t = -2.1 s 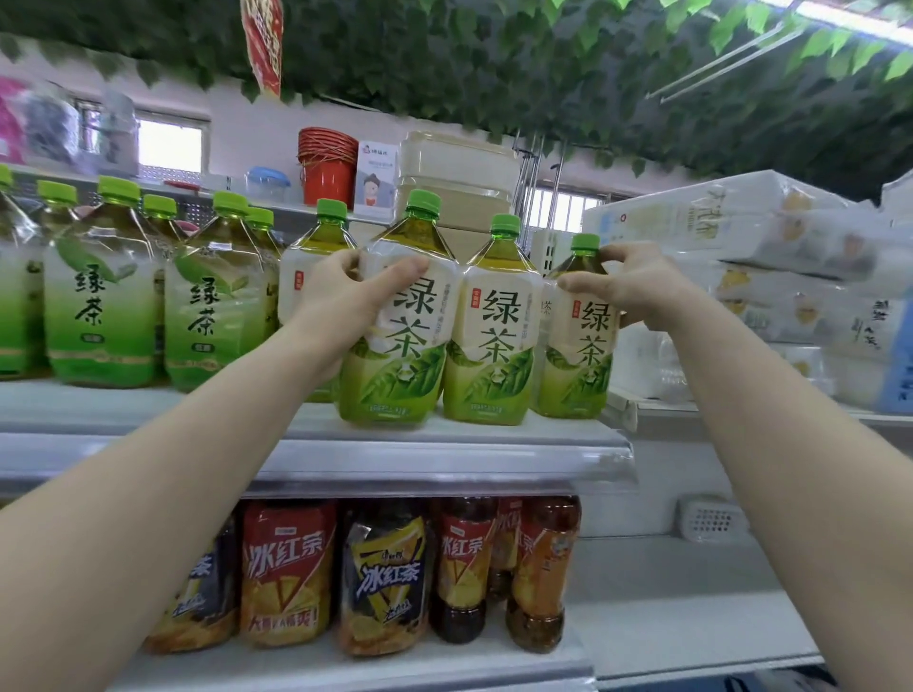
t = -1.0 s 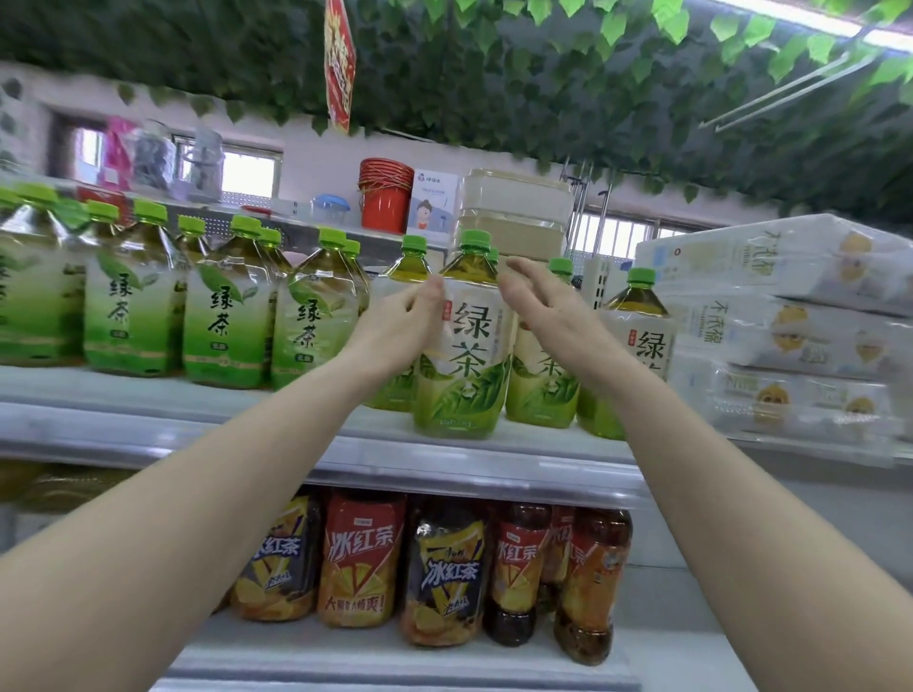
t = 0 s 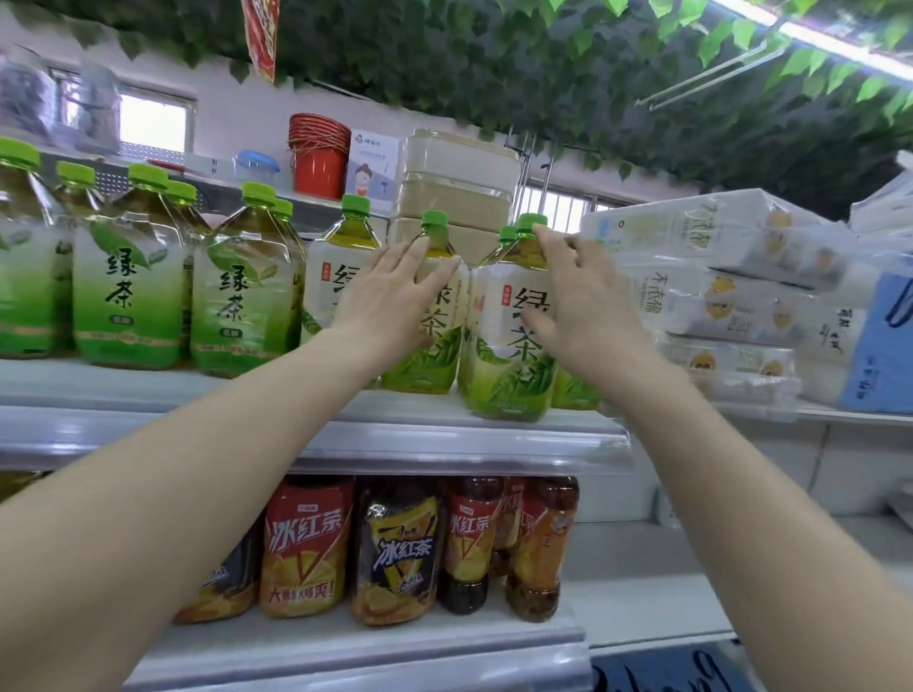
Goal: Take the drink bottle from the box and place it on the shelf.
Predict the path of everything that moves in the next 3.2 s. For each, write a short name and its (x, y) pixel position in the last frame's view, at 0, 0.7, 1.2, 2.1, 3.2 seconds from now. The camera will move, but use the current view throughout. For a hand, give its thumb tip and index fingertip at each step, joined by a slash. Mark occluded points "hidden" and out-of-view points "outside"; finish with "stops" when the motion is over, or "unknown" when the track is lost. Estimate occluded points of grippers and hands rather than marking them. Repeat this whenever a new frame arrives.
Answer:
green tea bottle with white label: (515, 322) (500, 316) (503, 316) (499, 317) (497, 311)
green tea bottle with white label: (578, 342) (578, 342) (584, 328) (573, 318) (573, 318)
left hand: (435, 335)/(454, 245) (431, 354)/(453, 249) (451, 355)/(454, 253) (429, 365)/(444, 250) (328, 342)/(326, 259)
right hand: (519, 311)/(538, 223) (503, 368)/(501, 255) (548, 318)/(611, 253) (480, 342)/(505, 258) (411, 342)/(412, 254)

